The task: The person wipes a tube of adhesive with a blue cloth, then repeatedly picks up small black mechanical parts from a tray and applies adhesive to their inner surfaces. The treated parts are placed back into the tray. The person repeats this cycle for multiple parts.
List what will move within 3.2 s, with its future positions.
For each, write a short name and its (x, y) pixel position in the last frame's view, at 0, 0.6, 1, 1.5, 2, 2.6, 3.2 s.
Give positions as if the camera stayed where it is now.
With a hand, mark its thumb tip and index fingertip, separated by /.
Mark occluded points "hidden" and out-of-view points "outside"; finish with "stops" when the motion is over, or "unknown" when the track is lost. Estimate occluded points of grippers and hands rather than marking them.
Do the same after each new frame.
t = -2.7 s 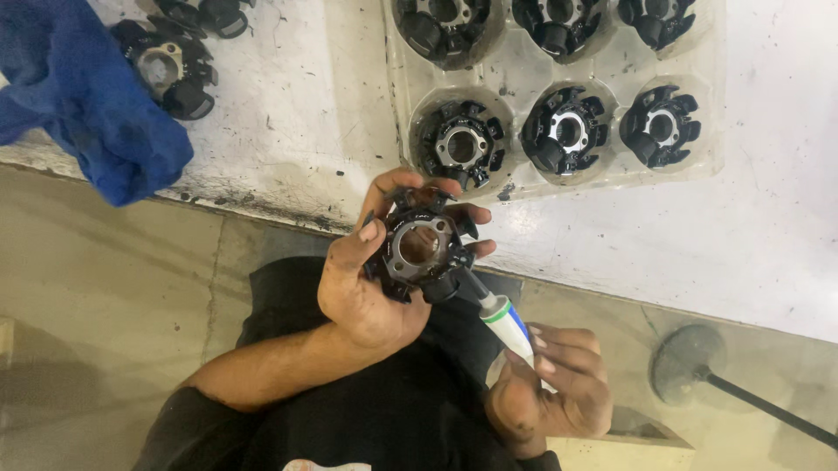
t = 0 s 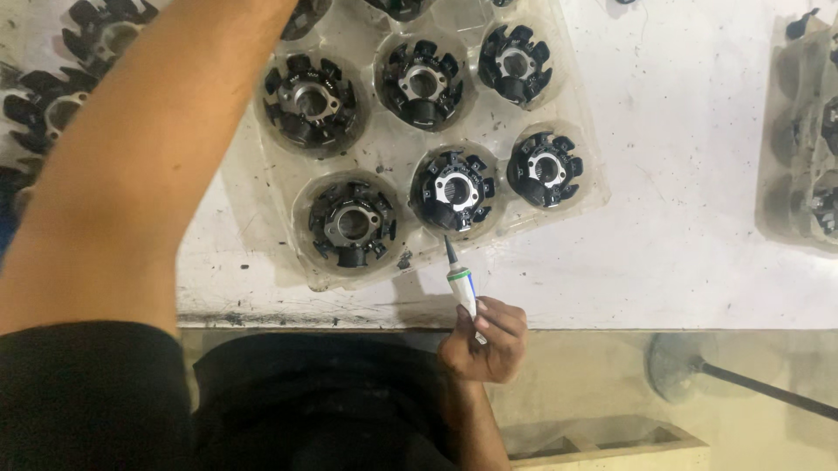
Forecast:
white adhesive tube with nozzle: (463, 290) (469, 329) (423, 397) (410, 399) (416, 405) (422, 406) (434, 417)
black stator ring with metal hub: hidden (309, 279) (314, 352) (313, 365) (326, 357) (324, 355) (332, 347)
left hand: (426, 29)/(382, 5) (234, 264)/(327, 208) (263, 363)/(332, 298) (301, 395)/(351, 335) (309, 375)/(359, 319) (269, 347)/(335, 300) (262, 333)/(330, 277)
right hand: (466, 302)/(480, 320) (475, 353)/(506, 336) (436, 406)/(464, 420) (435, 414)/(446, 426) (432, 422)/(448, 436) (437, 418)/(454, 434) (451, 428)/(471, 450)

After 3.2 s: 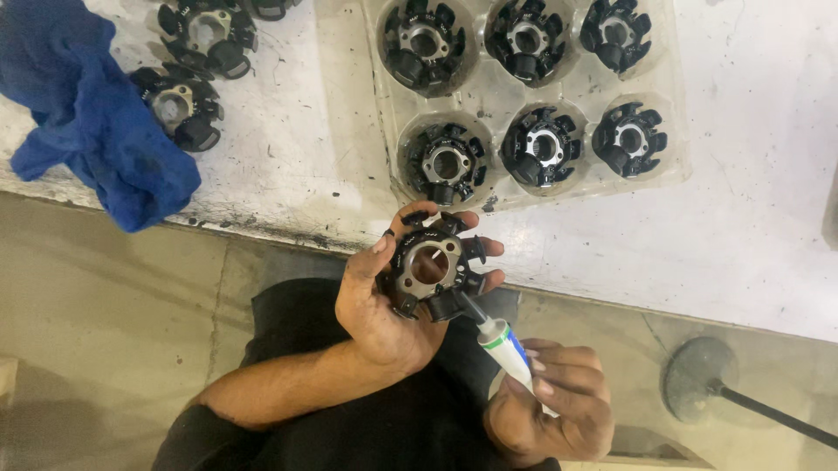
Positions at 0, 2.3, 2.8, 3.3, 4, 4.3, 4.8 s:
white adhesive tube with nozzle: (507, 351) (470, 254) (475, 247) (483, 245) (488, 326) (490, 343) (491, 338)
black stator ring with metal hub: hidden outside outside outside (446, 232) (439, 266) (441, 265)
left hand: (376, 240)/(432, 204) outside unknown
right hand: (522, 363)/(542, 382) (474, 268)/(489, 278) (477, 260)/(491, 271) (489, 262)/(506, 269) (507, 338)/(519, 358) (511, 364)/(520, 373) (523, 359)/(524, 370)

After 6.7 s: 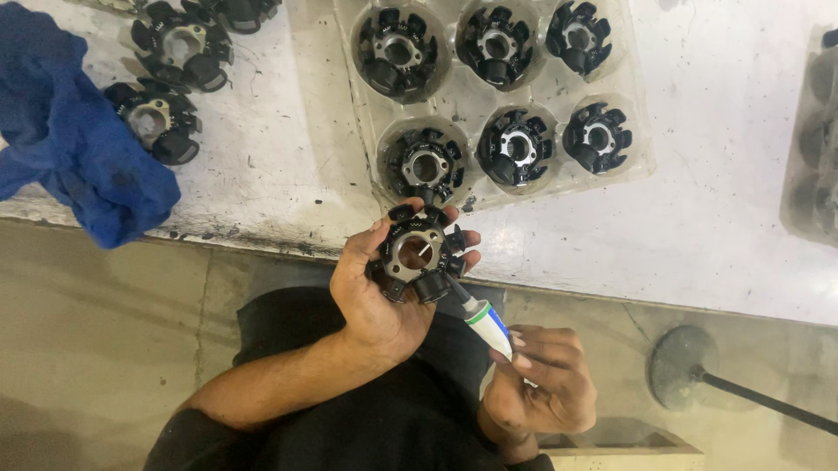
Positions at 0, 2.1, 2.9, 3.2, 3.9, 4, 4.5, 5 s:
white adhesive tube with nozzle: (490, 327) (482, 248) (408, 284) (370, 289) (302, 285) (305, 280) (237, 277) (240, 251)
blue cloth: (72, 137) (72, 137) (72, 137) (52, 113) (16, 140) (4, 137) (66, 184) (193, 217)
black stator ring with metal hub: (416, 251) hidden hidden hidden outside stops
left hand: (375, 223)/(421, 204) (561, 40)/(585, 18) (110, 205)/(72, 160) (105, 189)/(91, 171) outside outside (57, 225)/(47, 222) (172, 255)/(138, 208)
right hand: (496, 335)/(521, 356) (485, 264)/(498, 272) (423, 295)/(448, 299) (387, 296)/(414, 292) (323, 289)/(348, 281) (324, 286)/(349, 278) (268, 279)/(290, 266) (258, 249)/(279, 240)

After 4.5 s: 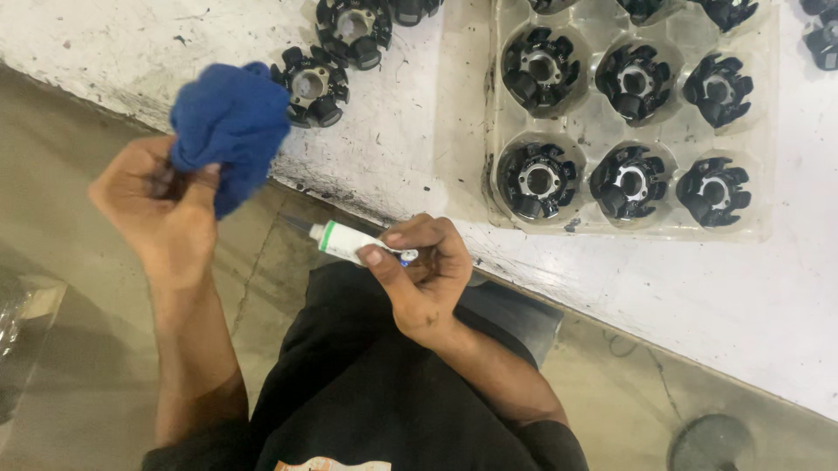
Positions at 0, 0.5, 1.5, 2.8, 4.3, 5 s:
white adhesive tube with nozzle: (351, 243) (355, 220) (366, 242) (379, 272) (438, 291) (416, 277)
blue cloth: (229, 128) (320, 181) (346, 217) (361, 243) (437, 260) (394, 249)
left hand: (211, 162)/(207, 157) (296, 210)/(278, 163) (322, 225)/(318, 206) (331, 233)/(338, 223) (394, 268)/(404, 268) (356, 247)/(362, 238)
right hand: (374, 252)/(398, 245) (371, 222)/(389, 219) (379, 242)/(393, 234) (383, 302)/(390, 279) (459, 284)/(456, 275) (429, 278)/(439, 263)

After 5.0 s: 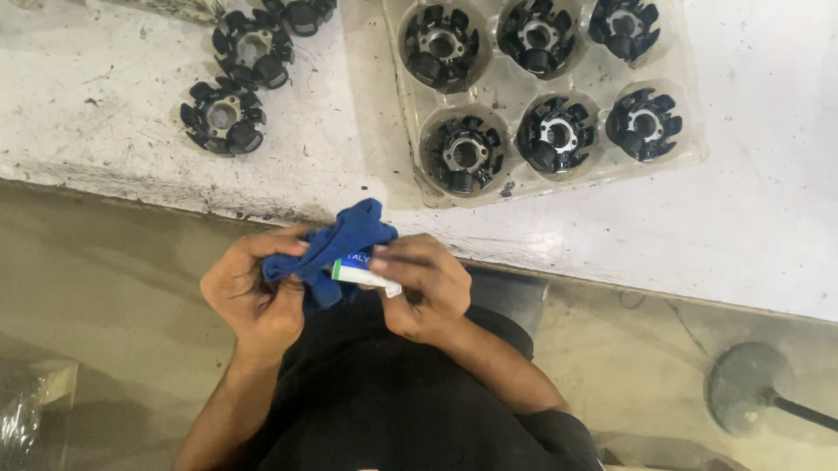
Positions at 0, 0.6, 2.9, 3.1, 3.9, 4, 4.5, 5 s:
white adhesive tube with nozzle: (359, 271) (335, 254) (556, 258) (562, 260) (544, 270) (519, 278) (509, 295) (515, 325)
blue cloth: (330, 249) (281, 254) hidden hidden (160, 84) stops
black stator ring with metal hub: hidden hidden hidden outside (511, 270) (483, 243) (445, 229) (436, 253)
left hand: (298, 256)/(299, 246) (249, 258)/(246, 249) unknown
right hand: (374, 269)/(376, 252) (350, 258)/(344, 240) (554, 264)/(573, 261) (557, 264)/(580, 262) (554, 285)/(553, 261) (530, 291)/(533, 267) (514, 312)/(536, 294) (519, 331)/(542, 333)

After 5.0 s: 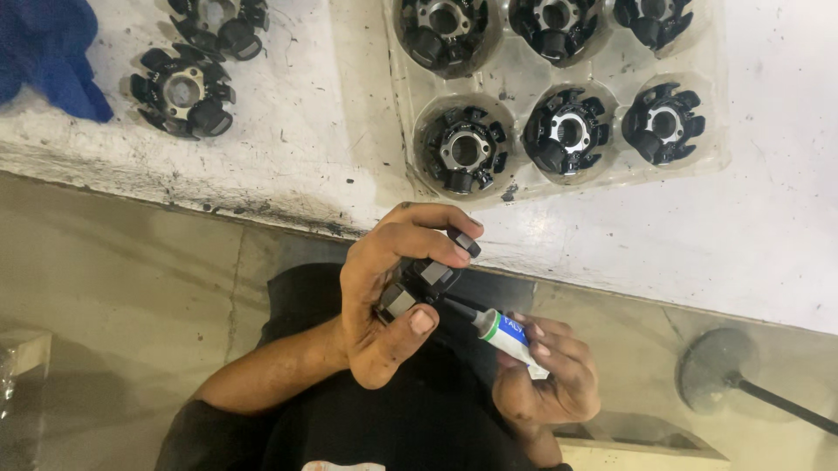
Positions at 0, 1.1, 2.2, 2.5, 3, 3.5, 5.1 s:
white adhesive tube with nozzle: (508, 336) (498, 338) (505, 339) (505, 340) (500, 340) (522, 354) (506, 264)
black stator ring with metal hub: (427, 276) (426, 269) (419, 267) (418, 264) (420, 264) (401, 253) hidden
left hand: (426, 313)/(451, 252) (432, 295)/(454, 243) (359, 228)/(422, 209) (360, 226)/(425, 208) (368, 224)/(431, 212) (346, 213)/(410, 197) unknown
right hand: (511, 342)/(536, 348) (508, 344)/(522, 356) (508, 349)/(531, 359) (511, 352)/(532, 361) (502, 350)/(525, 362) (534, 368)/(561, 363) (495, 278)/(525, 277)

